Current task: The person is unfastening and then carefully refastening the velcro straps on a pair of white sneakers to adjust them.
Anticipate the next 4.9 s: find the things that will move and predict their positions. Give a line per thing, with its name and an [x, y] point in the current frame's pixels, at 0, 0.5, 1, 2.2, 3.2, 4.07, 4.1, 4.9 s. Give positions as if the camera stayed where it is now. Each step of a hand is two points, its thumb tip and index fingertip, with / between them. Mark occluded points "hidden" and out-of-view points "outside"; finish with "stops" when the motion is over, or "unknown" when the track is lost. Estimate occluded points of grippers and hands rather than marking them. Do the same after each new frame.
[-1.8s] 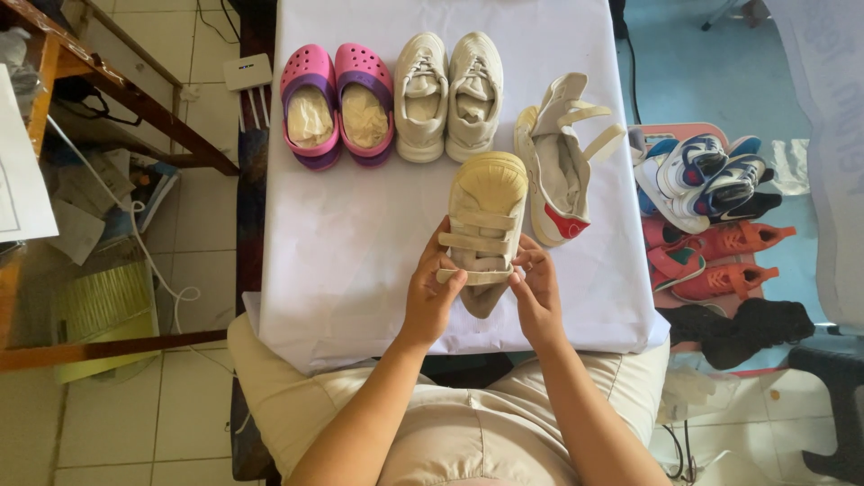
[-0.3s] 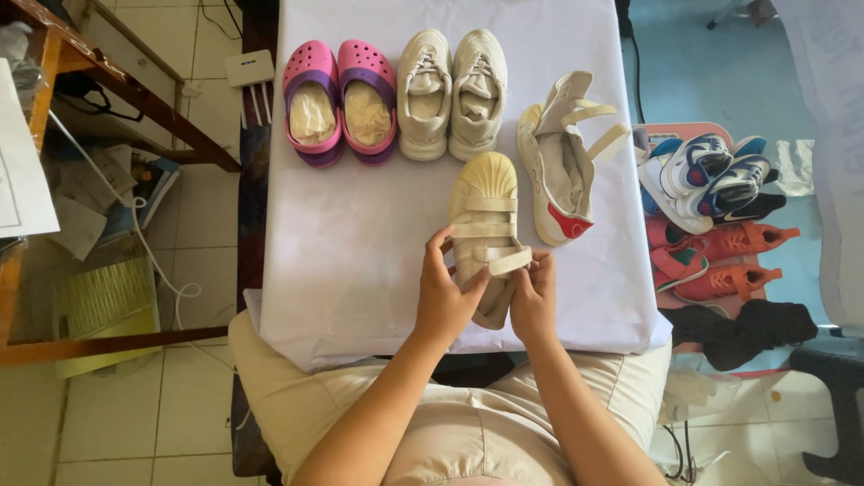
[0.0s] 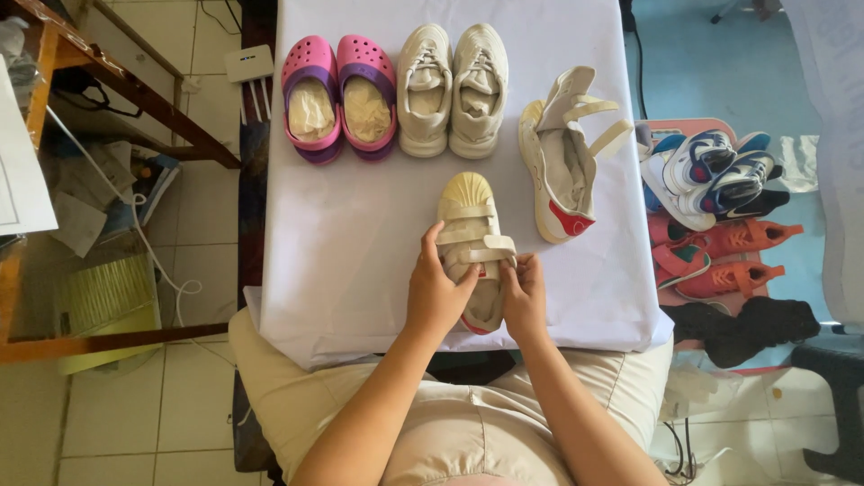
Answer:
left hand: [477, 267]/[439, 220] [466, 264]/[469, 247] [467, 264]/[468, 248] [468, 266]/[465, 249] [503, 270]/[490, 244] [479, 260]/[485, 246] stops
right hand: [508, 262]/[511, 264] [505, 260]/[507, 263] [493, 256]/[501, 255] [514, 243]/[519, 238] [509, 248]/[511, 243] [505, 249]/[513, 239] [506, 249]/[514, 239] [511, 256]/[512, 248]

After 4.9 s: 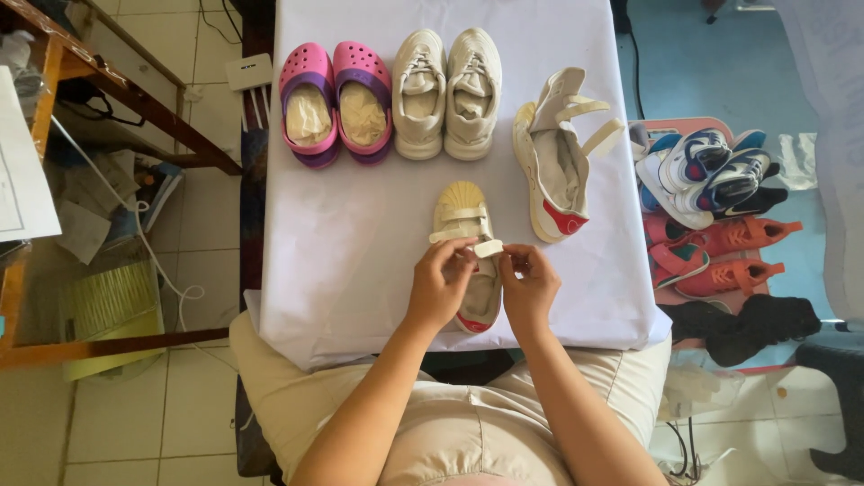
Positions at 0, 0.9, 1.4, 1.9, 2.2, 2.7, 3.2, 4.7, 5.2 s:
left hand: [476, 256]/[480, 244] [451, 243]/[442, 242] [448, 242]/[440, 243] [445, 243]/[436, 242] [444, 245]/[435, 244] [445, 247]/[436, 248] [445, 249]/[437, 250] [440, 257]/[434, 263] [467, 264]/[473, 253]
right hand: [505, 255]/[505, 248] [495, 255]/[493, 256] [495, 258]/[491, 257] [494, 261]/[488, 259] [491, 261]/[487, 259] [492, 260]/[487, 261] [491, 261]/[485, 260] [489, 261]/[486, 259] [491, 258]/[494, 248]

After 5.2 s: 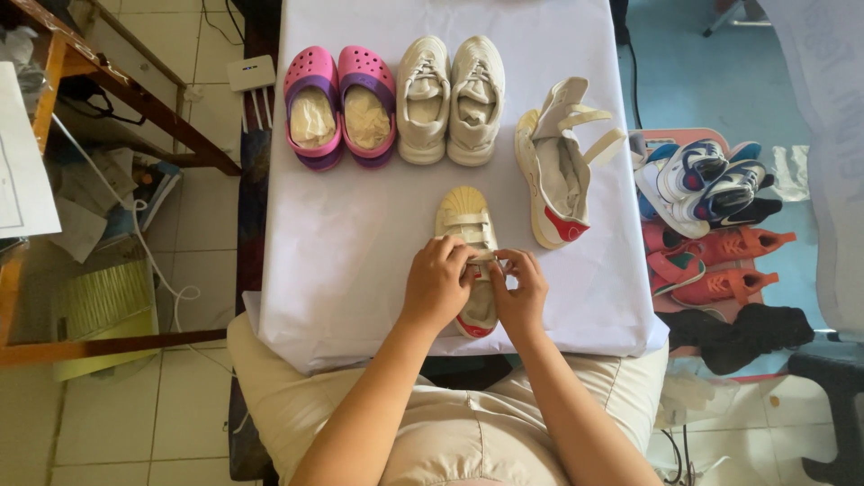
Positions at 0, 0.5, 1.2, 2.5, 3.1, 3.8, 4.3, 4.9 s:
left hand: [469, 268]/[475, 258] [474, 260]/[474, 257] [474, 259]/[477, 255] [470, 266]/[459, 263] [450, 267]/[452, 258] [474, 282]/[466, 257] [469, 272]/[465, 262] [469, 265]/[457, 264]
right hand: [492, 262]/[496, 253] [493, 264]/[492, 251] [486, 262]/[486, 259] [483, 263]/[479, 256] [487, 261]/[483, 258] [487, 260]/[483, 255] [489, 261]/[487, 253] [484, 260]/[488, 265]

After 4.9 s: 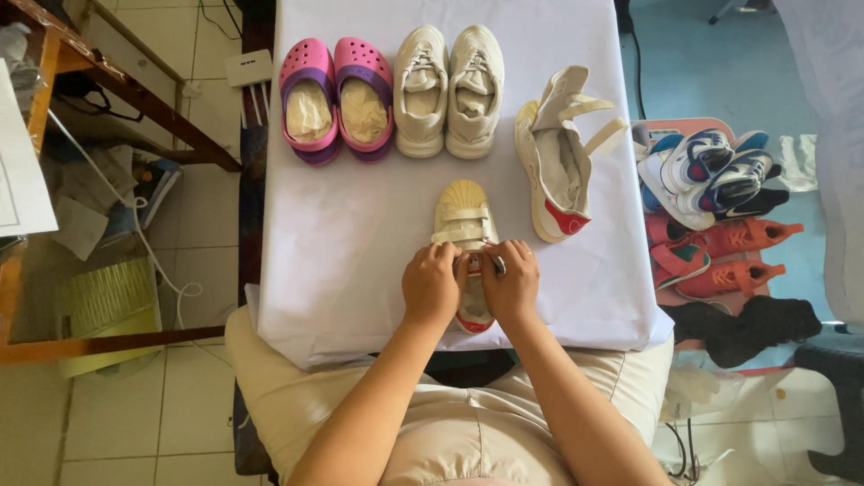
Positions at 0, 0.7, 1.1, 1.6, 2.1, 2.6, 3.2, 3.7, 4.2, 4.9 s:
left hand: [468, 258]/[456, 257] [469, 257]/[468, 250] [467, 261]/[456, 258] [457, 267]/[456, 259] [446, 263]/[440, 255] [469, 260]/[460, 253] [466, 261]/[459, 253] [473, 255]/[477, 249] [475, 257]/[470, 246] [471, 260]/[456, 259]
right hand: [483, 253]/[488, 258] [484, 255]/[482, 248] [486, 255]/[486, 252] [486, 255]/[487, 244] [487, 254]/[486, 246] [488, 255]/[487, 247] [486, 256]/[497, 239] [488, 255]/[489, 249] [484, 255]/[484, 246] [488, 254]/[492, 247]

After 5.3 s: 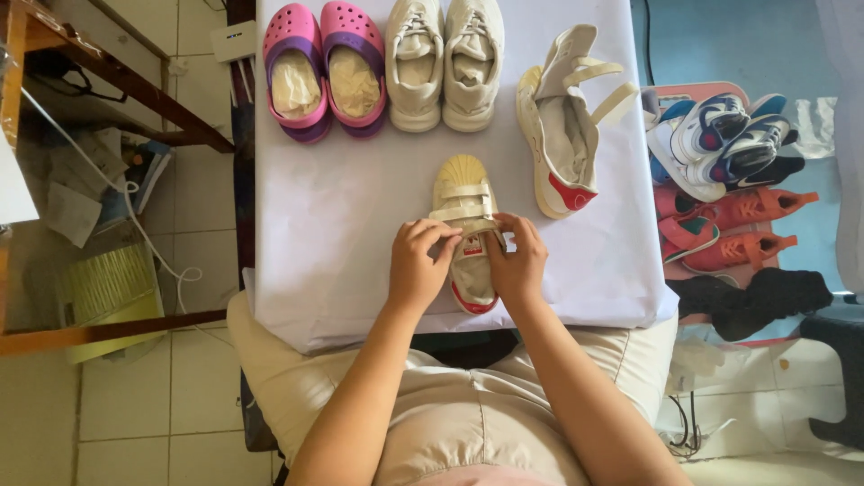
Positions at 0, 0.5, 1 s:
left hand: [460, 238]/[458, 237] [457, 235]/[458, 233] [467, 236]/[478, 225]

